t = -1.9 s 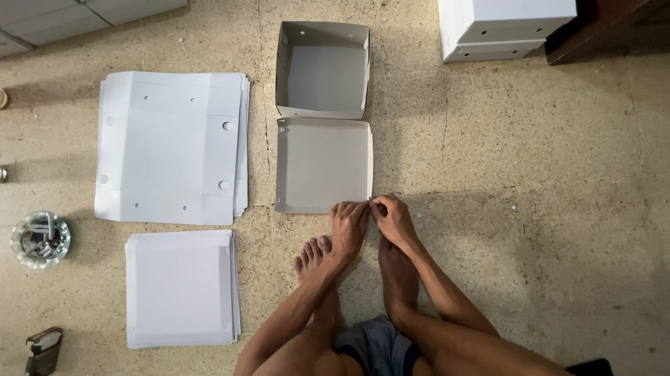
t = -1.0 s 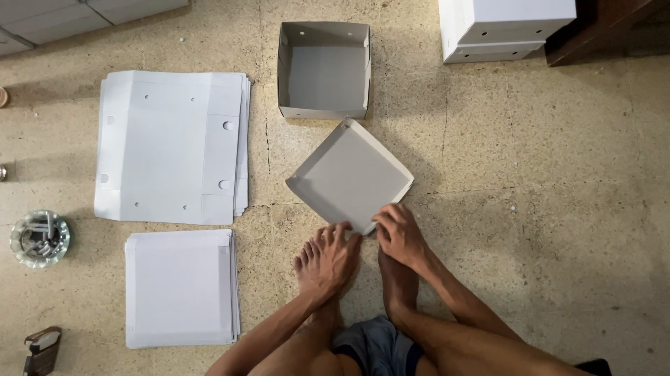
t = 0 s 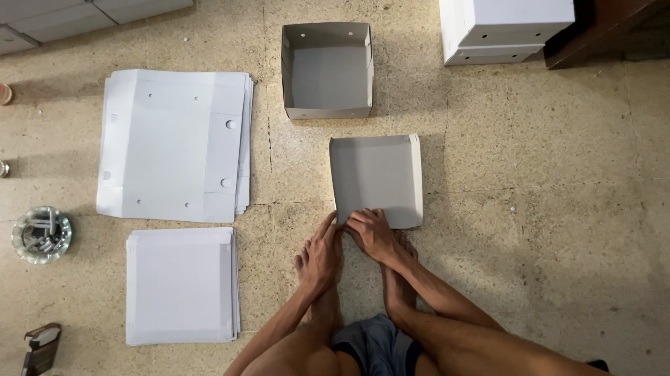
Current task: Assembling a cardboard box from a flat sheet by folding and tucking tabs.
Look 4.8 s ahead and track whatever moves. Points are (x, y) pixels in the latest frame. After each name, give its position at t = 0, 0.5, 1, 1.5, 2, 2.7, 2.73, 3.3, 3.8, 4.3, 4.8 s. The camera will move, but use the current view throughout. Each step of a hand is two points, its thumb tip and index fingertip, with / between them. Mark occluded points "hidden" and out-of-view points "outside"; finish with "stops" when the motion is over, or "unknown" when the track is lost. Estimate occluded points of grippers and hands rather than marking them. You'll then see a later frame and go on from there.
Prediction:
left hand: (341, 227)/(343, 222) (337, 228)/(338, 213) (337, 234)/(340, 217) (338, 230)/(338, 214) (342, 212)/(333, 194) (345, 145)/(348, 144) (345, 145)/(349, 143) (348, 143)/(352, 141) (347, 141)/(351, 137) (343, 144)/(345, 144) (343, 142)/(346, 140)
right hand: (345, 227)/(350, 229) (343, 227)/(346, 227) (345, 225)/(346, 225) (345, 227)/(347, 227) (347, 226)/(347, 226) (345, 225)/(348, 226) (345, 225)/(348, 226) (414, 157)/(417, 150) (425, 141)/(421, 139) (419, 140)/(417, 141) (418, 140)/(417, 143)

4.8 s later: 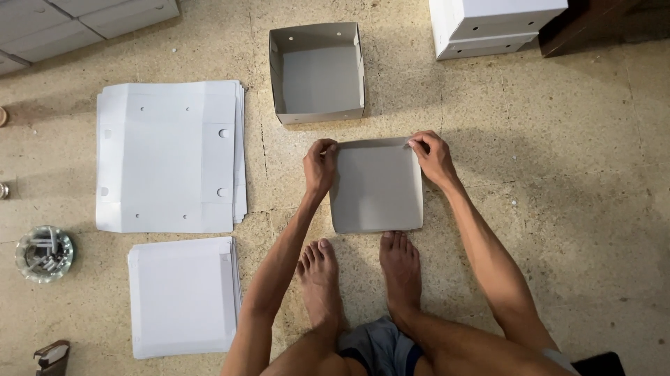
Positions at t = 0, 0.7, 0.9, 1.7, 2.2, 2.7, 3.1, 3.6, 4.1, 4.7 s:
shallow grey cardboard box lid: (377, 185) (388, 182) (415, 177) (364, 176) (341, 188) (329, 176) stops
left hand: (333, 146)/(336, 145) (364, 131)/(365, 126) (381, 129)/(384, 123) (400, 220)/(397, 212) (380, 229)/(377, 230) (365, 219)/(362, 221) (359, 215)/(359, 214) (359, 218)/(358, 218) stops
right hand: (409, 141)/(409, 144) (434, 154)/(432, 149) (462, 157)/(462, 154) (402, 211)/(407, 211) (382, 218)/(386, 222) (373, 214)/(372, 221) (368, 215)/(366, 218) (362, 217)/(363, 222) (362, 218)/(362, 224) (367, 222)/(363, 224)

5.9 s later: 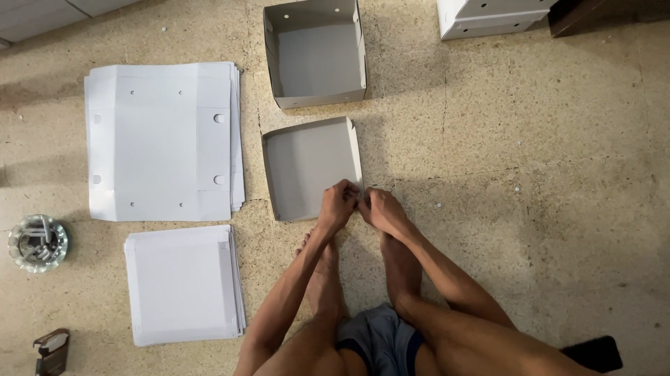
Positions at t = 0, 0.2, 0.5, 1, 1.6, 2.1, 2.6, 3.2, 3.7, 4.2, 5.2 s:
shallow grey cardboard box lid: (312, 169) (311, 170) (311, 167) (312, 167) (326, 169) (330, 173) (332, 174) (334, 175) (335, 172) (335, 171) (330, 165)
left hand: (354, 199)/(357, 194) (351, 193)/(353, 188) (351, 191)/(352, 186) (350, 188)/(350, 187) (291, 201)/(277, 201) (299, 220)/(296, 225) (301, 220)/(299, 227) (299, 186)/(286, 191) (288, 143)/(287, 137) (294, 135)/(277, 123) (361, 121)/(362, 113)
right hand: (359, 200)/(368, 205) (357, 203)/(368, 208) (356, 200)/(366, 202) (356, 203)/(367, 207) (374, 202)/(380, 211) (380, 204)/(388, 216) (382, 205)/(390, 216) (382, 207)/(390, 216) (382, 205)/(389, 214) (382, 195)/(393, 203) (370, 120)/(369, 124)

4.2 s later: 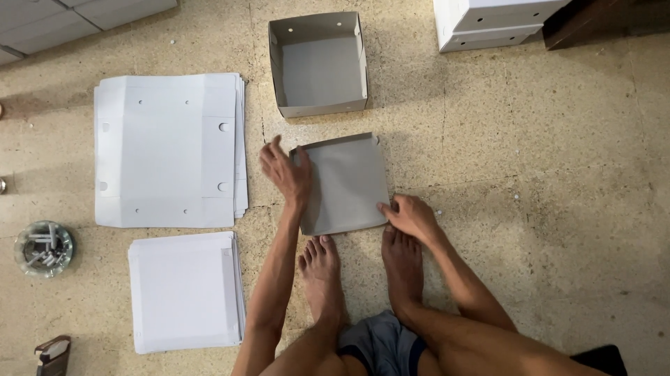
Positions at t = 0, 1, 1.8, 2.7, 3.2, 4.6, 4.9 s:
shallow grey cardboard box lid: (340, 184) (335, 178) (328, 182) (327, 182) (326, 184) (318, 182) (321, 179)
left hand: (301, 148)/(286, 136) (366, 136)/(367, 128) (361, 145)/(362, 138) (363, 148)/(362, 143) (361, 150)/(362, 145) (357, 152)/(359, 151) (365, 160)/(366, 154)
right hand: (386, 208)/(397, 216) (375, 135)/(373, 139) (366, 141)/(365, 141) (368, 141)/(365, 142) (369, 146)/(364, 147) (361, 148)/(365, 153) (371, 154)/(378, 162)

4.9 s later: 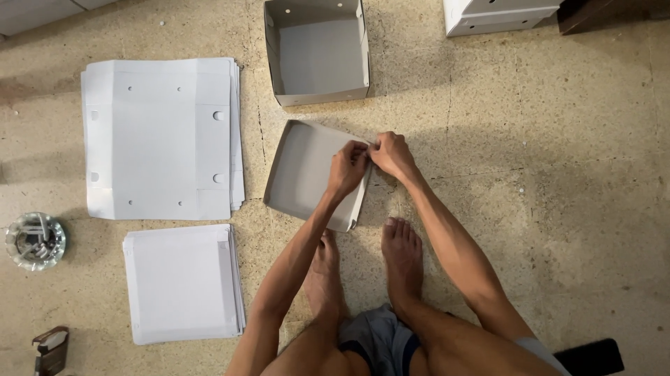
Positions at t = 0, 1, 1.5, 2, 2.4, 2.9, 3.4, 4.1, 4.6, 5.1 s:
shallow grey cardboard box lid: (318, 175) (361, 160) (360, 164) (360, 162) (362, 162) (369, 161) (367, 160) (362, 157) (367, 158) (379, 163)
left hand: (365, 155)/(366, 149) (368, 211)/(368, 195) (339, 230)/(335, 218) (339, 221)/(337, 219) (337, 222)/(337, 217) (339, 218)/(340, 216) (339, 215)/(339, 215) (342, 214)/(340, 212) (345, 213)/(344, 213) (338, 215)/(344, 210)
right hand: (372, 147)/(379, 157) (409, 209)/(410, 186) (413, 200)/(410, 194) (413, 201)/(410, 195) (408, 202)/(409, 189) (349, 223)/(347, 215) stops

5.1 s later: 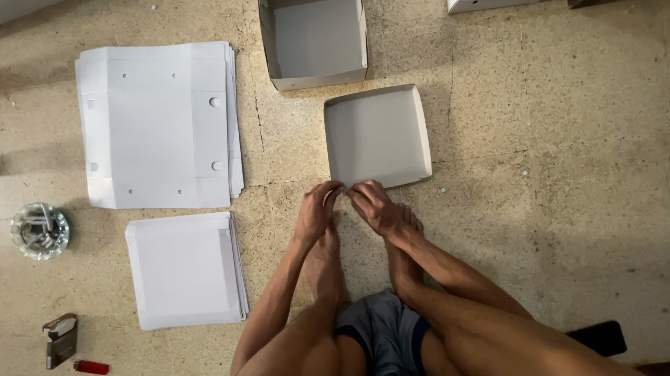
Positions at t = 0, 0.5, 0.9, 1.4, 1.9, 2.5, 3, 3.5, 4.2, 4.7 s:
shallow grey cardboard box lid: (378, 138) (377, 135) (376, 134) (374, 131) (366, 130) (371, 131) (369, 137) (337, 151) (330, 153) (327, 155)
left hand: (338, 193)/(344, 187) (347, 192)/(347, 191) (344, 189)/(349, 188) (347, 190)/(348, 188) (346, 185)/(345, 188) (367, 191)/(363, 191) (382, 195)/(380, 199) (373, 193)/(373, 194) (367, 198)/(368, 196) (366, 198)/(369, 196)
right hand: (350, 197)/(347, 195) (354, 194)/(351, 191) (354, 194)/(351, 191) (354, 193)/(351, 191) (370, 194)/(375, 190) (371, 193)/(367, 199) (391, 204)/(386, 203) (383, 198)/(379, 199) (373, 195)/(373, 196) (371, 196)/(369, 199)

